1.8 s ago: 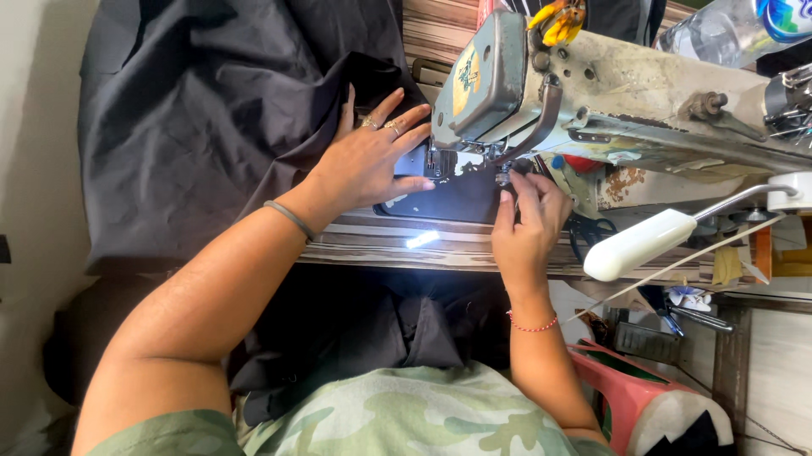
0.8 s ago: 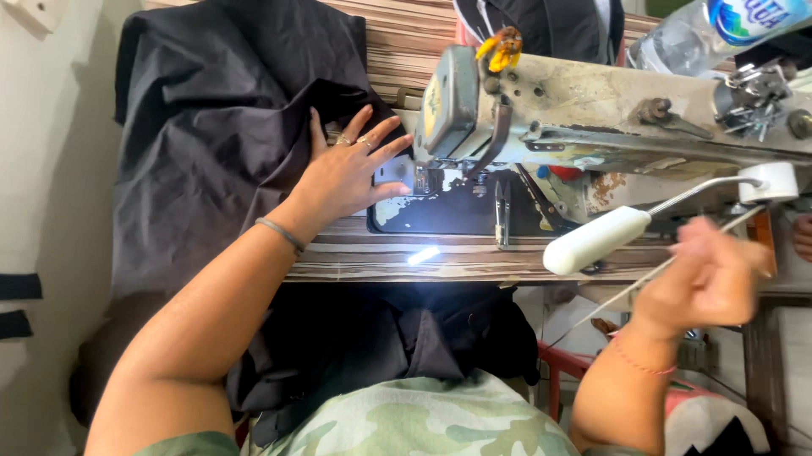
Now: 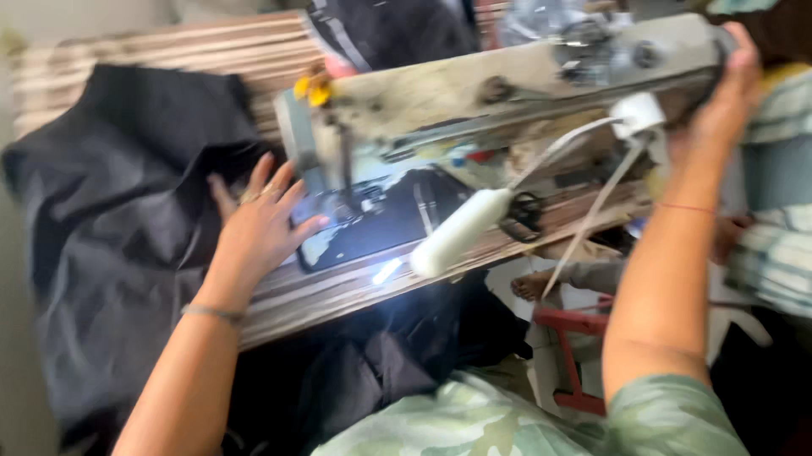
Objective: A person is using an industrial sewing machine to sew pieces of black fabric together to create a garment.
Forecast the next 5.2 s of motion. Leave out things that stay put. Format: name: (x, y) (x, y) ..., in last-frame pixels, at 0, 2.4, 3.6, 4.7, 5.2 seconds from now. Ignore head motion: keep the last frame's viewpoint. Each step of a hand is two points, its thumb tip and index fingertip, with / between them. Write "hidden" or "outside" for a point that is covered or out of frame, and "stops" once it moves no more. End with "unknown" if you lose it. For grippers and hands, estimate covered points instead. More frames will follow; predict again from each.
black fabric garment: (146, 222) (122, 288) (172, 300) (195, 302) (191, 308)
left hand: (325, 221)/(302, 200) (305, 284)/(283, 247) (329, 313)/(321, 307) (331, 290)/(332, 285) (321, 299)/(325, 295)
right hand: (741, 51)/(729, 25) (647, 163)/(635, 166) (334, 283)/(342, 276) (346, 258)/(345, 258) (339, 269)/(336, 271)

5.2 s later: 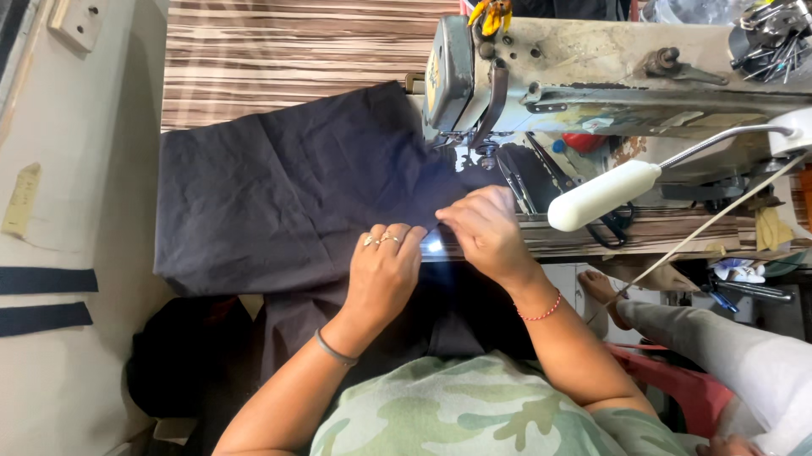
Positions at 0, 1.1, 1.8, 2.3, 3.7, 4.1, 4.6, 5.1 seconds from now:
black fabric garment: (304, 203) (339, 283) (339, 288) (330, 285) (282, 301) (320, 269) (358, 263) (350, 262)
left hand: (414, 236)/(418, 233) (368, 211)/(356, 182) (386, 237)/(380, 209) (378, 252)/(364, 237) (273, 299)/(262, 205) (344, 175)/(331, 137) (412, 171)/(401, 134) (335, 218)/(320, 214)
right hand: (443, 213)/(438, 214) (458, 250)/(454, 240) (454, 237)/(442, 245) (451, 237)/(447, 235) (387, 311)/(370, 301) (384, 229)/(374, 229) (420, 223)/(421, 186) (417, 218)/(416, 188)

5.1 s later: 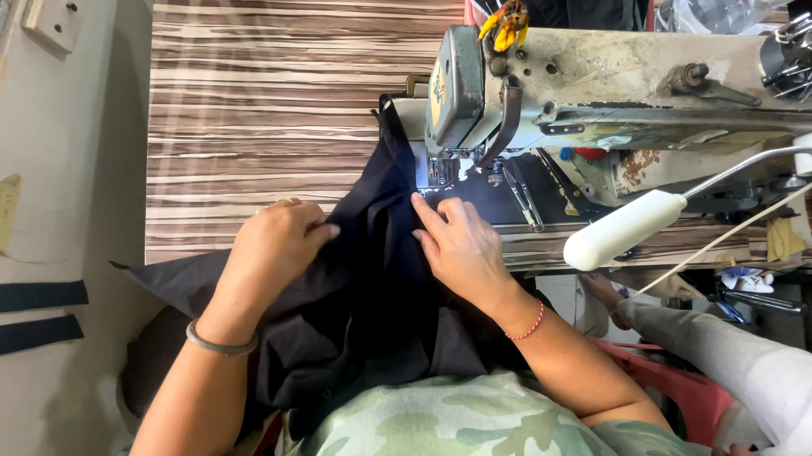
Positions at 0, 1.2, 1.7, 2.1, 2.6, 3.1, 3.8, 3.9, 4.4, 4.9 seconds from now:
black fabric garment: (349, 279) (301, 228) (295, 233) (296, 229) (292, 231) (285, 210) (264, 184) (266, 187) (273, 210) (281, 208)
left hand: (333, 233)/(318, 229) (420, 216)/(417, 201) (410, 216)/(407, 186) (415, 218)/(412, 187) (420, 224)/(415, 196) (419, 216)/(418, 172) (409, 185)/(420, 148) (415, 197)/(427, 159) (425, 229)/(434, 193) (425, 227)/(436, 190)
right hand: (419, 232)/(417, 201) (416, 233)/(414, 206) (425, 230)/(424, 203) (431, 223)/(423, 205) (418, 227)/(420, 206) (487, 151)/(492, 148) (478, 173)/(471, 167) (479, 166)/(472, 158) (444, 176)/(454, 166) (494, 180)/(484, 187)

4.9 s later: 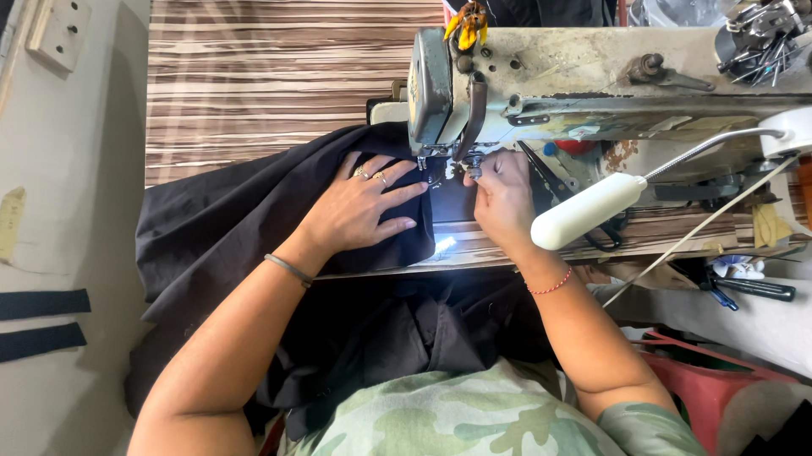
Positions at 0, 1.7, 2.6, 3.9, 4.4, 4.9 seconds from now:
left hand: (413, 223)/(424, 188) (408, 211)/(420, 177) (431, 198)/(434, 160) (411, 222)/(413, 193) (419, 232)/(422, 195) (419, 230)/(423, 195)
right hand: (479, 177)/(470, 184) (802, 189)/(789, 187) (447, 176)/(439, 171) (753, 193)/(736, 187) unknown

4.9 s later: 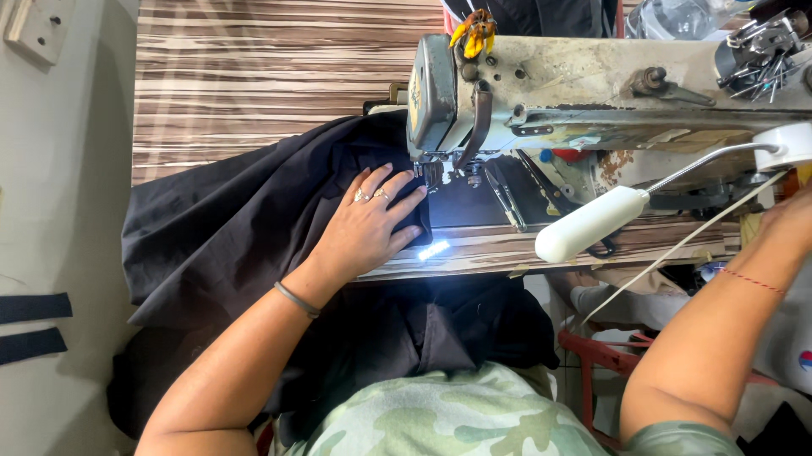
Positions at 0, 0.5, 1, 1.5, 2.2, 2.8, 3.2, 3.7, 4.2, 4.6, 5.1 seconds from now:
black fabric garment: (273, 209) (277, 209) (277, 206) (263, 199) (264, 199) (271, 199) (267, 196) stops
left hand: (418, 231)/(422, 195) (419, 231)/(426, 193) (418, 232)/(425, 190) (410, 222)/(413, 176) (418, 214)/(422, 189) (411, 224)/(417, 197) (407, 216)/(425, 188) (403, 228)/(418, 208) (416, 220)/(424, 192) (413, 226)/(425, 203) (410, 229)/(424, 210)
right hand: outside (488, 196)/(491, 182) (433, 181)/(436, 183) (441, 151)/(459, 156) (426, 217)/(434, 196) (431, 229)/(429, 223) (438, 233)/(433, 233) (437, 234)/(434, 236) (437, 235)/(433, 236) (437, 238)/(433, 237) (447, 236)/(437, 229)

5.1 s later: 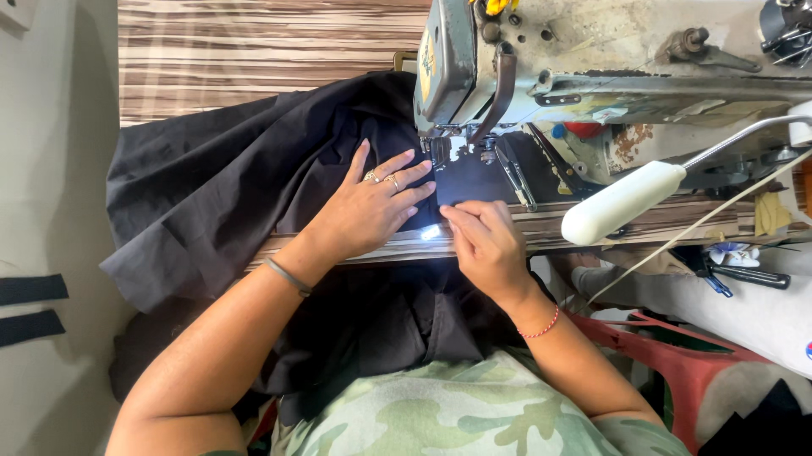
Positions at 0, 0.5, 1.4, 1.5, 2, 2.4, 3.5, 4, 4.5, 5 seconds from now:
left hand: (414, 210)/(429, 191) (412, 209)/(429, 192) (430, 233)/(432, 196) (431, 233)/(433, 196) (429, 233)/(432, 198) (429, 239)/(432, 204) (422, 231)/(429, 193) (421, 217)/(427, 185) (413, 208)/(420, 193) (423, 223)/(428, 195)
right hand: (453, 218)/(442, 211) (436, 210)/(433, 212) (456, 177)/(443, 174) (455, 153)/(443, 144) (464, 161)/(435, 143) (457, 165)/(433, 158) (457, 165)/(432, 161) (450, 177)/(437, 169) (436, 189)/(433, 193) (450, 206)/(434, 200)

